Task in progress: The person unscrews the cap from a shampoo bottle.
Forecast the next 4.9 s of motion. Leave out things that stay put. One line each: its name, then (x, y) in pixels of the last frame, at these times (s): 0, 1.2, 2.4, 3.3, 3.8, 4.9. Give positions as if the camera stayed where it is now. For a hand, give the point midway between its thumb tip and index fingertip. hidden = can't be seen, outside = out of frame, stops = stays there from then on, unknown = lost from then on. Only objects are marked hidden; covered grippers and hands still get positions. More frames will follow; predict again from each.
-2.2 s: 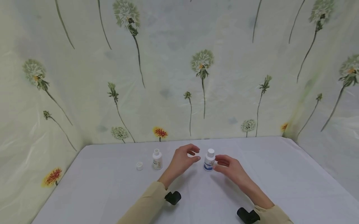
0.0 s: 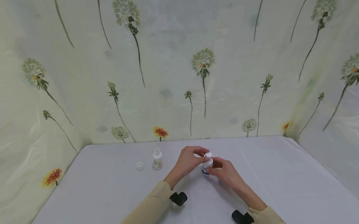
white bottle with blue label: (207, 166) (199, 171) (188, 182) (188, 187) (189, 183) (193, 182)
white screw cap: (209, 155) (200, 160) (189, 172) (186, 174) (184, 171) (183, 176)
left hand: (215, 153) (208, 158) (198, 169) (197, 171) (195, 169) (191, 172)
right hand: (212, 162) (204, 167) (192, 178) (191, 180) (192, 178) (195, 179)

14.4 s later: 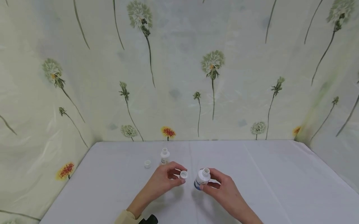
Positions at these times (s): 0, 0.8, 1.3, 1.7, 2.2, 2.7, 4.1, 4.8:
white bottle with blue label: (203, 179) (208, 172) (213, 168) (218, 165) (222, 162) (226, 160) (229, 158) (229, 158)
white screw cap: (184, 175) (186, 173) (191, 167) (196, 167) (200, 165) (206, 165) (212, 162) (212, 163)
left hand: (193, 173) (195, 171) (200, 166) (204, 165) (208, 164) (213, 165) (219, 162) (218, 161)
right hand: (205, 175) (211, 168) (217, 164) (222, 162) (226, 159) (231, 157) (234, 156) (235, 156)

